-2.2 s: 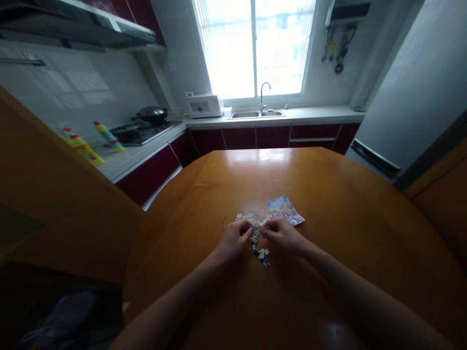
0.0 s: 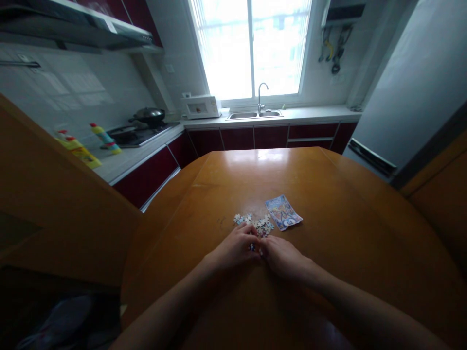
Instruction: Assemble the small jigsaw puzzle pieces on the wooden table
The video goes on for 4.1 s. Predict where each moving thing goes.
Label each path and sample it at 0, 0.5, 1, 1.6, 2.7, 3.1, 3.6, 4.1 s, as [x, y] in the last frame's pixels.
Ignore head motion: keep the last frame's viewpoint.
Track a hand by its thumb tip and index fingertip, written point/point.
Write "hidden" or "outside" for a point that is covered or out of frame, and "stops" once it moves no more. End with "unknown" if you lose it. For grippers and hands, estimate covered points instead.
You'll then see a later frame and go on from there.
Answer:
puzzle reference picture sheet: [283, 212] [277, 209] [292, 219] [248, 223] [247, 227] [247, 227] [246, 226] [319, 222]
pile of small jigsaw pieces: [259, 228] [258, 229] [250, 224] [229, 229] [213, 230] [213, 230] [221, 229] [246, 226]
left hand: [262, 257]/[261, 251] [248, 223]/[247, 212] [278, 243]/[280, 223] [232, 225]/[234, 213] [279, 261]/[284, 238] [244, 225]/[250, 217] [219, 216]/[220, 207] [250, 230]/[246, 217]
right hand: [263, 253]/[259, 253] [281, 220]/[277, 219] [291, 234]/[284, 225] [245, 239]/[243, 230] [285, 239]/[283, 224] [284, 240]/[281, 223] [246, 247]/[244, 228] [319, 236]/[314, 225]

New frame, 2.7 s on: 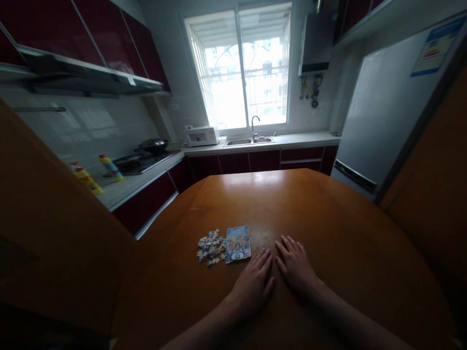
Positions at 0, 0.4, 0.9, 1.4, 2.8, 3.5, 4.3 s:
puzzle reference picture sheet: [238, 244] [238, 244] [239, 244] [307, 238] [333, 239] stops
pile of small jigsaw pieces: [212, 248] [212, 248] [216, 249] [240, 246] [276, 267] stops
left hand: [272, 280]/[276, 256] [237, 244]/[243, 235] [215, 237]/[217, 229] [244, 249]/[241, 237] [261, 254]/[261, 253] [251, 245]/[254, 248] [257, 252]/[257, 254]
right hand: [278, 257]/[276, 243] [276, 257]/[273, 241] [240, 267]/[239, 248] [309, 252]/[305, 242] [280, 238]/[279, 240] [285, 233]/[286, 236] [280, 238]/[279, 240]

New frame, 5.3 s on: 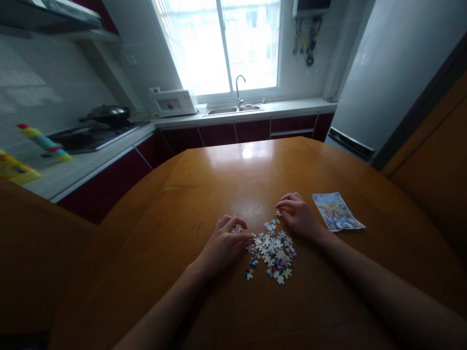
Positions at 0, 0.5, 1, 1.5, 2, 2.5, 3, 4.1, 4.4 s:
left hand: [249, 241]/[255, 239] [248, 240]/[252, 239] [235, 221]/[236, 224] [230, 221]/[228, 224] [250, 243]/[248, 242] [249, 245]/[244, 247] [253, 247]/[261, 241] [250, 234]/[251, 237] [246, 229]/[249, 228]
right hand: [280, 210]/[276, 212] [272, 228]/[272, 230] [279, 210]/[280, 215] [285, 215]/[287, 219] [278, 221]/[278, 223] [274, 229]/[275, 236] [296, 221]/[295, 227] [297, 226]/[297, 233] [297, 228]/[297, 231]

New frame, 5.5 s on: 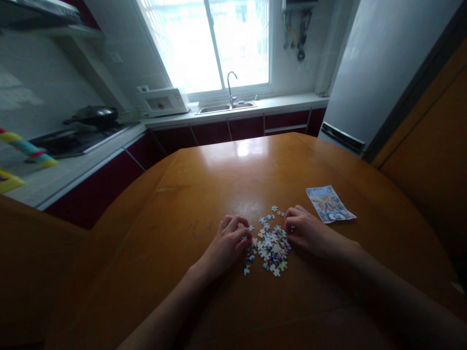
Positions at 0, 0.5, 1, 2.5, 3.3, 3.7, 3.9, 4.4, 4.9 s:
left hand: [250, 240]/[253, 239] [250, 240]/[252, 241] [255, 247]/[255, 249] [234, 256]/[228, 259] [258, 241]/[260, 239] [238, 233]/[241, 236] [228, 242]/[226, 245] [243, 238]/[245, 239] [256, 245]/[264, 239]
right hand: [288, 235]/[289, 237] [305, 248]/[303, 254] [280, 244]/[281, 248] [299, 257]/[303, 268] [283, 236]/[279, 236] [284, 235]/[280, 235] [284, 235]/[282, 235] [300, 224]/[299, 224] [301, 224]/[299, 225]

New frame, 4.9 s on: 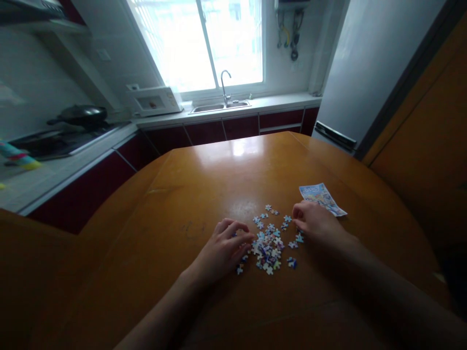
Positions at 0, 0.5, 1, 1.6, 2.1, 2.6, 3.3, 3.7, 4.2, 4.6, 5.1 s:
left hand: [248, 245]/[257, 239] [246, 242]/[254, 237] [249, 243]/[256, 239] [253, 242]/[257, 242] [250, 237]/[254, 236] [247, 236]/[250, 237] [241, 234]/[246, 232] [254, 251]/[259, 247] [253, 250]/[255, 250] [249, 267]/[253, 270] [260, 268]/[263, 265]
right hand: [294, 222]/[292, 223] [274, 227]/[273, 229] [278, 219]/[276, 220] [275, 222]/[275, 225] [260, 240]/[260, 241] [287, 213]/[288, 220] [301, 217]/[306, 219] [272, 245]/[270, 246] [273, 234]/[270, 240] [272, 243]/[270, 248] [281, 258]/[278, 265]

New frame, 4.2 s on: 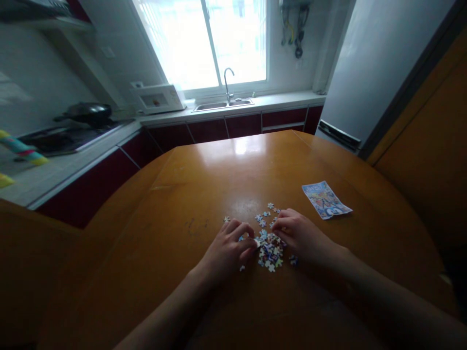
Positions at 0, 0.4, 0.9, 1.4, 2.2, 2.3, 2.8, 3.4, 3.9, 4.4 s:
left hand: [255, 247]/[257, 247] [251, 264]/[255, 267] [262, 265]/[265, 262] [260, 261]/[264, 257] [260, 267]/[260, 269] [261, 267]/[261, 267] [264, 264]/[264, 265] [263, 265]/[271, 260] [268, 276]/[269, 272] [262, 262]/[266, 258]
right hand: [275, 232]/[273, 238] [274, 241]/[272, 245] [283, 256]/[280, 262] [277, 259]/[273, 261] [277, 277]/[278, 282] [277, 260]/[279, 266] [281, 251]/[283, 256] [282, 244]/[285, 253] [305, 270]/[307, 279] [283, 255]/[281, 259]

